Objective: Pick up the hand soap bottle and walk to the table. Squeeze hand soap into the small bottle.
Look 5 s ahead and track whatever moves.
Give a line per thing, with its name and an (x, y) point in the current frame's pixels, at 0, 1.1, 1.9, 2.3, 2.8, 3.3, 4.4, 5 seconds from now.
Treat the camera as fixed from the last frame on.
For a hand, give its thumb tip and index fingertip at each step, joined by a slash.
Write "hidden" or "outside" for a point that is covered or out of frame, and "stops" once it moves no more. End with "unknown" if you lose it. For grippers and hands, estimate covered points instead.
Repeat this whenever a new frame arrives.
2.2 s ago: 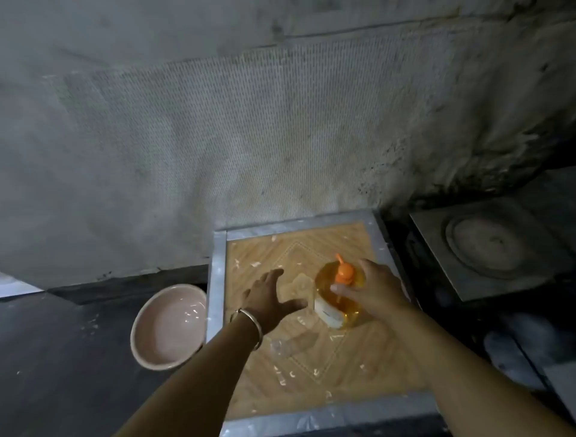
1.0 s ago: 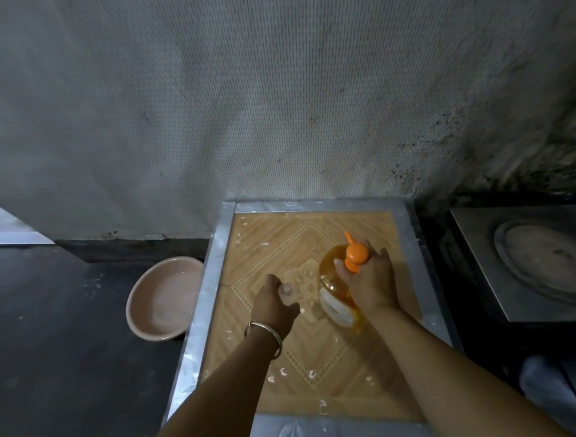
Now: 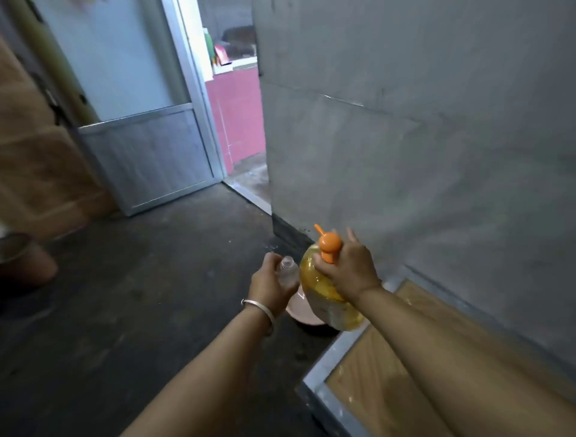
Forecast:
yellow soap bottle with orange pump: (329, 288) outside outside outside outside outside outside outside
small clear bottle: (286, 272) outside outside outside outside outside outside outside
left hand: (301, 275)/(288, 264) outside outside outside outside outside outside outside
right hand: (315, 251)/(326, 239) outside outside outside outside outside outside outside

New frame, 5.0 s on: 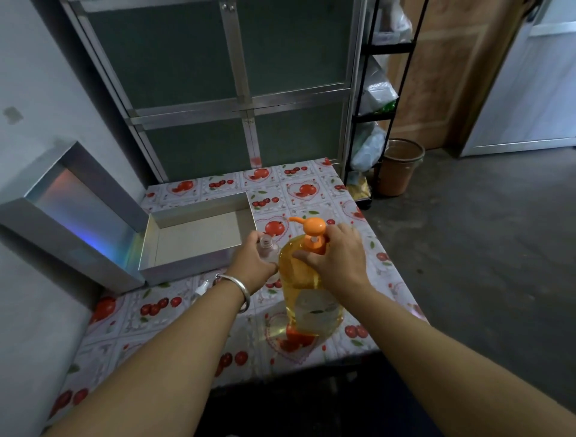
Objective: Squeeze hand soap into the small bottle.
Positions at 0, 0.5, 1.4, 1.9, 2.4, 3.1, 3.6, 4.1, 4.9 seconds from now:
yellow soap bottle with orange pump: (310, 285) (315, 263) stops
small clear bottle: (266, 250) (273, 245) (271, 242) (272, 238) (273, 232) stops
left hand: (281, 262)/(273, 238) (288, 257)/(281, 238) (288, 251)/(279, 228) (292, 246)/(282, 225) (290, 237)/(280, 216) (290, 233)/(287, 207) (289, 235)/(284, 210) (290, 238)/(287, 216) (291, 242)/(288, 218)
right hand: (295, 247)/(317, 237) (309, 236)/(318, 224) (303, 227)/(293, 200) (294, 211)/(297, 201) (290, 190)/(299, 206) (304, 200)/(304, 200) (303, 204)/(305, 200) (301, 202)/(302, 200) (299, 201)/(303, 200)

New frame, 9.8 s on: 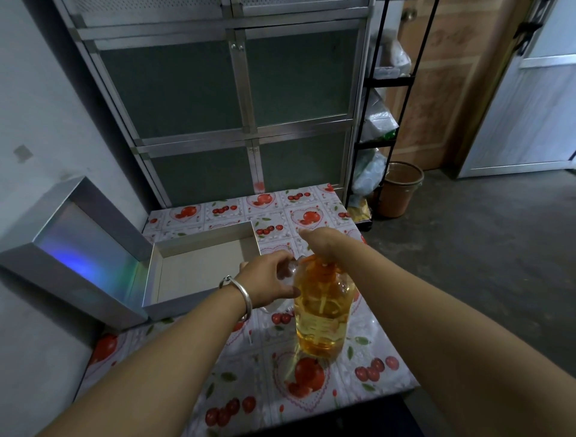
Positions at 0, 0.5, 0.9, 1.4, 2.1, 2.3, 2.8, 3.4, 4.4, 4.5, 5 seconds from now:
right hand: (302, 235)/(315, 235) (310, 237)/(312, 233) (312, 240)/(310, 229) (313, 242)/(310, 234) (314, 243)/(308, 234) (307, 241)/(305, 231) (310, 243)/(305, 230) (312, 243)/(309, 235) (313, 248)/(306, 232) (312, 247)/(307, 236) (313, 243)/(310, 237)

